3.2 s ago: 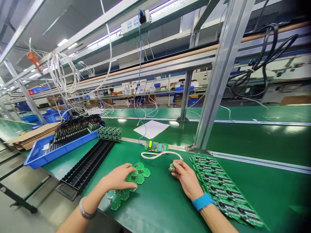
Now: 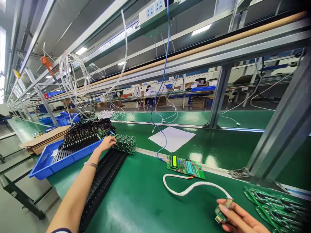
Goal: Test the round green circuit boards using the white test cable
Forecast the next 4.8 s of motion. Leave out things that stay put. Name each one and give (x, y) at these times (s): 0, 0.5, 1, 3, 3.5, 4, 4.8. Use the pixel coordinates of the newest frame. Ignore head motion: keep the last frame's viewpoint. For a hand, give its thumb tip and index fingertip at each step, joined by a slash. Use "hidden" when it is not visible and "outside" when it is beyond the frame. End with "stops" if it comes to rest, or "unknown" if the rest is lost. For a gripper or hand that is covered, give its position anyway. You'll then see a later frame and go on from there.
panel of round green circuit boards: (282, 212) (282, 212) (282, 212) outside (198, 178) outside (185, 226)
white test cable with probe: hidden hidden (186, 192) (174, 169) (191, 188) (212, 211) (245, 219)
left hand: (117, 142)/(116, 142) (117, 143)/(116, 143) (117, 143)/(116, 142) outside outside/(249, 172) outside (180, 225)/(176, 212)

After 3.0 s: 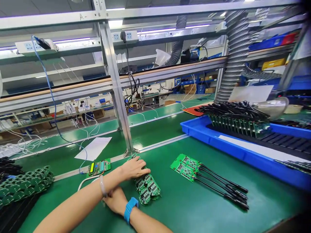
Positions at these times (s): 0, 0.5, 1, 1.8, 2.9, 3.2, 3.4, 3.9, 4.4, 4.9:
panel of round green circuit boards: (144, 180) (81, 184) outside (82, 227) outside (86, 224) (83, 224) (91, 232) (85, 226) (80, 222)
white test cable with probe: (84, 181) (97, 187) (110, 194) (117, 185) (107, 191) (109, 187) (113, 181) (108, 181) (98, 186) (96, 186)
left hand: (139, 173)/(149, 173) (82, 197)/(93, 161) outside/(106, 229) (82, 228)/(82, 219) outside/(111, 214) outside outside (107, 195)/(109, 188) (108, 222)/(106, 203) outside/(120, 218)
right hand: (101, 198)/(100, 196) (111, 176)/(112, 178) (120, 171)/(123, 169) (128, 161)/(133, 158) (114, 171)/(117, 163) (117, 169)/(119, 162) (123, 164)/(127, 158) (115, 170)/(118, 163) (111, 178)/(112, 173) (108, 178)/(110, 173)

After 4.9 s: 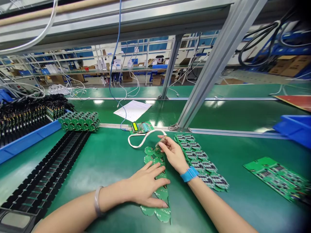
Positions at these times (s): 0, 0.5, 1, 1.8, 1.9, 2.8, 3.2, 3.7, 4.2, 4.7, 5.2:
panel of round green circuit boards: (155, 182) (148, 174) (160, 184) (163, 185) (159, 171) stops
white test cable with probe: (141, 144) (148, 146) (148, 146) (138, 146) (138, 146) (133, 147) stops
left hand: (166, 210)/(170, 182) (156, 192)/(156, 184) (158, 196)/(163, 186) (165, 216)/(168, 187) (164, 214)/(168, 187) (157, 204)/(160, 175) (157, 206)/(157, 173) (158, 201)/(157, 170) stops
right hand: (159, 143)/(157, 137) (167, 140)/(165, 134) (166, 141)/(163, 137) (157, 144)/(154, 140) (157, 144)/(153, 140) (155, 144)/(150, 140) (155, 144)/(151, 140) (156, 143)/(151, 137) stops

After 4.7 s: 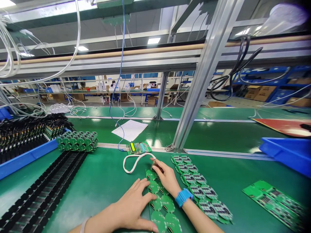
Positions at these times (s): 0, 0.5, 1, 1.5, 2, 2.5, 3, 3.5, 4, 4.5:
white test cable with probe: (133, 169) (133, 169) (134, 170) (133, 170) (132, 170) (132, 169) (131, 168) (132, 165) (133, 162) (132, 160)
left hand: outside/(157, 198) outside/(157, 197) outside/(155, 195) outside/(155, 195) outside/(155, 195) (156, 224)/(153, 190) (131, 155)/(132, 151) (135, 145)/(136, 138) (134, 139)/(133, 135) (154, 214)/(153, 199)
right hand: (154, 166)/(150, 160) (154, 165)/(149, 159) (155, 169)/(152, 166) (155, 172)/(153, 172) (154, 173)/(152, 173) (152, 169)/(149, 168) stops

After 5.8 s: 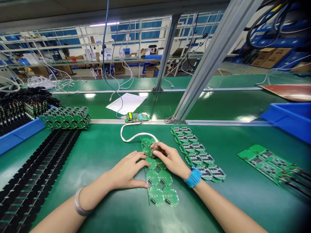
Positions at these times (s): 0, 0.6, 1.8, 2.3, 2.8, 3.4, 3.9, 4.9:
left hand: (151, 190)/(151, 166) (153, 190)/(152, 167) (155, 188)/(148, 164) (153, 192)/(147, 163) (154, 191)/(148, 161) (153, 190)/(149, 154) (153, 189)/(149, 156) (153, 190)/(149, 163)
right hand: (153, 151)/(153, 152) (153, 152)/(151, 154) (150, 150)/(146, 147) (150, 150)/(146, 148) (150, 150)/(147, 151) (151, 150)/(147, 150) (154, 152)/(152, 151) (151, 162)/(154, 166)

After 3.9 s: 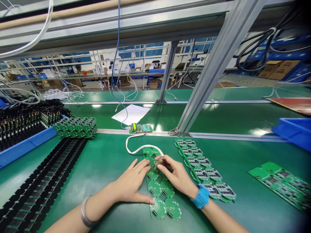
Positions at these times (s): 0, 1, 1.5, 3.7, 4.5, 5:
left hand: (157, 205)/(154, 168) (158, 205)/(153, 175) (153, 203)/(148, 175) (144, 187)/(148, 169) (154, 215)/(150, 174) (155, 215)/(149, 175)
right hand: (158, 164)/(156, 164) (155, 175)/(158, 179) (153, 172)/(153, 175) (149, 171)/(148, 167) (152, 171)/(151, 172) (154, 184)/(155, 184)

